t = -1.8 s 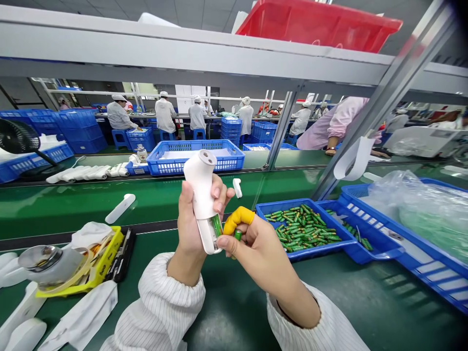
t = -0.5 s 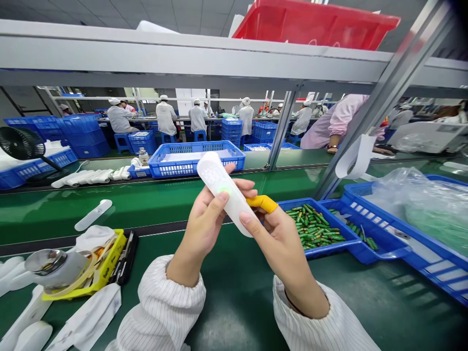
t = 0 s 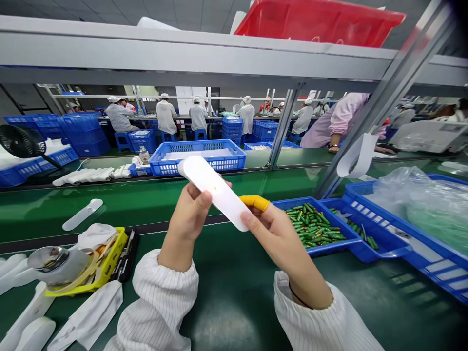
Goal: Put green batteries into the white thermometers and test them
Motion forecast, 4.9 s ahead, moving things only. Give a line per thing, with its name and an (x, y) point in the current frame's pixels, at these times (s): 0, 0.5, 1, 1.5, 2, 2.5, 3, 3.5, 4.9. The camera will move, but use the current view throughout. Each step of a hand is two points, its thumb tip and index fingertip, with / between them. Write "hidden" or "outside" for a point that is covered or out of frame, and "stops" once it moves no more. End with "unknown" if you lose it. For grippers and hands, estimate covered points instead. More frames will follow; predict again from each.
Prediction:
white thermometer: (216, 192) (180, 198) (169, 200) stops
white thermometer: (238, 186) (238, 186) (203, 181) (190, 188) (217, 204) (214, 196) (195, 212) (196, 204) (212, 196)
green battery: hidden hidden hidden hidden hidden hidden (219, 247) (211, 239) hidden
green battery: hidden hidden hidden hidden hidden hidden (265, 278) (235, 249) hidden
right hand: (243, 206)/(234, 201) (287, 241)/(282, 227) (280, 232)/(283, 235) (283, 226)/(279, 227) (280, 233)/(276, 229) (286, 209)/(284, 210) (225, 259)/(229, 259) (203, 253)/(209, 237) (233, 216)/(230, 201)

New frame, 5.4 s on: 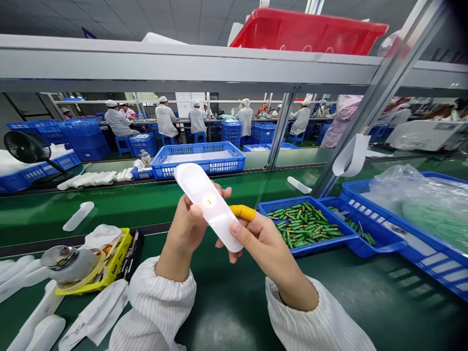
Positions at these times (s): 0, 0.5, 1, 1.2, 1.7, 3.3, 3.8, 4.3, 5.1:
white thermometer: (210, 206) (226, 203) (224, 190) (215, 190) (190, 201) (143, 210) stops
white thermometer: (298, 184) (298, 184) (298, 184) (298, 184) (298, 184) (297, 182) (333, 181) (200, 213) (205, 218)
left hand: (195, 205)/(218, 191) (222, 209)/(237, 184) (225, 194)/(230, 177) (214, 183)/(220, 186) (202, 202)/(199, 200) (262, 203)/(261, 193) (248, 189)/(245, 190) (175, 178)/(195, 179) (173, 180)/(202, 196)
right hand: (228, 219)/(216, 217) (236, 212)/(232, 230) (230, 210)/(237, 226) (232, 212)/(236, 222) (224, 242)/(243, 255) (276, 227)/(280, 226) (277, 223)/(288, 225) (281, 206)/(283, 213) (206, 267)/(223, 261)

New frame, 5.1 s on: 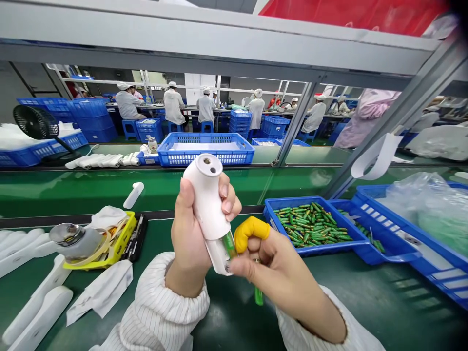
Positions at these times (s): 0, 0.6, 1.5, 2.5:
white thermometer: (212, 210) (219, 212) (231, 188) (250, 204)
green battery: (230, 245) (236, 237) hidden hidden
green battery: (258, 292) (253, 245) hidden hidden
left hand: (189, 166)/(221, 187) (195, 171)/(221, 184) (211, 169)/(231, 158) (247, 207)/(261, 188)
right hand: (219, 264)/(234, 256) (254, 235)/(256, 219) (253, 219)/(254, 202) (260, 218)/(245, 219)

